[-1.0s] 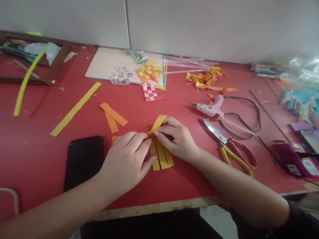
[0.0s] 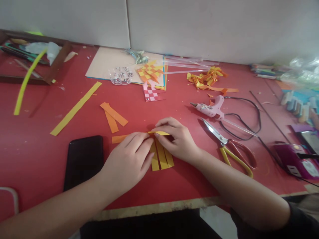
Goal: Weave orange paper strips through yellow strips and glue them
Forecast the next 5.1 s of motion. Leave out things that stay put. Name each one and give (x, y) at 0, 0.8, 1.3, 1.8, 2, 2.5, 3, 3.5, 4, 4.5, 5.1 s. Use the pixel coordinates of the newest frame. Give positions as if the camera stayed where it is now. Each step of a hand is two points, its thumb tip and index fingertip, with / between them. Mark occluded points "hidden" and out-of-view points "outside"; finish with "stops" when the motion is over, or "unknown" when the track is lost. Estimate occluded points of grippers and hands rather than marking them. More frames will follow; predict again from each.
yellow paper strip: (159, 133) (158, 133) (157, 130) (156, 130) (156, 130) (159, 146) (159, 147) (158, 133) (150, 116) (158, 142) (148, 117)
yellow paper strip: (162, 156) (162, 156) (162, 156) (162, 156) (162, 156) (162, 156) (162, 156) (162, 156) (162, 156) (167, 151) (165, 151)
left hand: (150, 151)/(153, 139) (151, 151)/(154, 141) (152, 152)/(155, 141) (154, 152)/(155, 143) (154, 152)/(156, 144) (152, 152)/(154, 149) (152, 151)/(154, 148) (152, 151)/(153, 147) (153, 153)/(158, 142) (154, 151)/(153, 148) (154, 152)/(155, 142)
right hand: (159, 134)/(153, 132) (159, 132)/(153, 131) (159, 132)/(152, 132) (158, 132)/(153, 132) (158, 132)/(153, 132) (161, 134)/(151, 131) (158, 135)/(151, 133) (156, 131)/(151, 129) (162, 121)/(160, 119) (167, 145)/(159, 135) (166, 148)/(159, 137)

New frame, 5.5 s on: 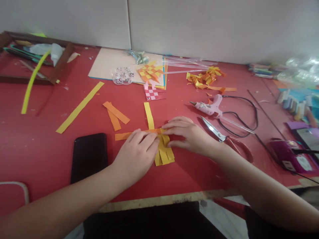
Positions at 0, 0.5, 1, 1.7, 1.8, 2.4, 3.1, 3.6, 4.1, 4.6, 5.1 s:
pink hot glue gun: (210, 108) (210, 108) (210, 108) (210, 108) (210, 108) (210, 108) (245, 73) (199, 135) (190, 141) (194, 143) (186, 128)
yellow paper strip: (167, 147) (165, 138) (168, 140) (160, 115) stops
right hand: (167, 143)/(161, 134) (166, 129)/(163, 133) (178, 118)/(180, 127) (168, 126)/(162, 119) (168, 124)/(162, 118) (218, 101)/(211, 95) (228, 89)/(228, 77) (199, 136)/(192, 132) (192, 141)/(189, 135) (198, 137)/(194, 138) (189, 129)/(185, 125)

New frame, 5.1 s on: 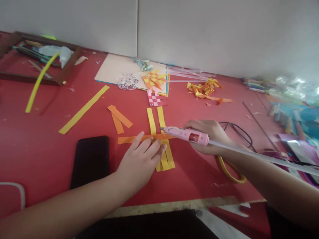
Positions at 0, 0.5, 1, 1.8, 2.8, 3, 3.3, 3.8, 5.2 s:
pink hot glue gun: (188, 135) (182, 136) (180, 136) (175, 130) (169, 133) (170, 136) (174, 136) (193, 132) (214, 118)
right hand: (190, 136)/(186, 132) (183, 137)/(184, 137) (183, 138)/(188, 137) (185, 131)/(186, 133) (179, 130)/(184, 130) (182, 133)/(186, 132) (184, 134)/(187, 135) (204, 129)/(192, 127) (176, 163)/(169, 159)

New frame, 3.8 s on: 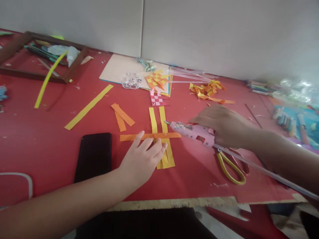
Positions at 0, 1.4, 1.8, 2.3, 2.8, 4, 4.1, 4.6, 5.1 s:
pink hot glue gun: (194, 132) (216, 118) stops
yellow paper strip: (163, 119) (163, 119) (163, 119) (163, 119) (163, 119) (176, 150) (176, 151) (173, 152) (173, 154)
left hand: (153, 154)/(165, 144) (156, 152)/(166, 145) (164, 158)/(167, 144) stops
right hand: (206, 129)/(194, 127) (177, 161)/(170, 157) (177, 161)/(171, 156) (177, 160)/(170, 157) (169, 121)/(166, 111) (175, 140)/(167, 139) (175, 141)/(167, 140) (174, 143)/(166, 140) (176, 144)/(164, 140)

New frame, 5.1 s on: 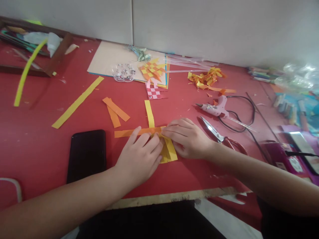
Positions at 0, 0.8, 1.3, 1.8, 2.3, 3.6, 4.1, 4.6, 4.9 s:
yellow paper strip: (150, 114) (150, 114) (150, 114) (150, 114) (150, 114) (147, 113) (153, 118) (160, 138) (157, 136)
yellow paper strip: (170, 148) (168, 146) (163, 135) (163, 135) (162, 136) (166, 147) stops
left hand: (161, 153)/(162, 140) (161, 152)/(163, 141) (161, 152)/(166, 140) (161, 153)/(164, 141) (161, 153)/(164, 140) (160, 152)/(164, 141) (160, 152)/(164, 140) (159, 152)/(159, 147) (158, 151)/(158, 149)
right hand: (173, 138)/(162, 134) (176, 138)/(164, 136) (170, 138)/(165, 135) (170, 140)/(165, 136) (169, 141)/(164, 136) (150, 125)/(153, 121) (157, 125)/(154, 124) (159, 133)/(152, 132) (160, 134)/(152, 134)

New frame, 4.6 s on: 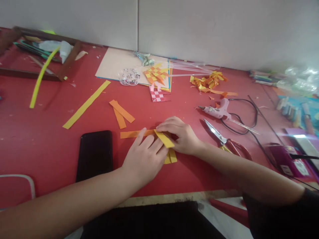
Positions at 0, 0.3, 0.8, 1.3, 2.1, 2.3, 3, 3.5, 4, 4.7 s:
pink hot glue gun: (218, 111) (218, 111) (218, 111) (218, 111) (218, 111) (218, 111) (218, 111) (218, 111) (218, 111) (240, 116)
yellow paper strip: (164, 139) (162, 138) (165, 138) (161, 149) (161, 149) (162, 149) (161, 148) (158, 132) stops
left hand: (163, 153)/(163, 148) (162, 152)/(162, 150) (163, 155)/(168, 146) (150, 133)/(155, 133) (153, 138)/(154, 139) (152, 138)/(154, 137) (153, 140)/(156, 136) (160, 145)/(164, 138) (176, 165)/(174, 147) (168, 153)/(169, 141)
right hand: (163, 135)/(156, 133) (164, 135)/(156, 135) (166, 133)/(155, 135) (170, 133)/(155, 137) (168, 130)/(157, 134) (164, 131)/(159, 136) (166, 130)/(158, 134) (194, 114)/(182, 112) (228, 111)/(213, 104) (232, 117)/(229, 107)

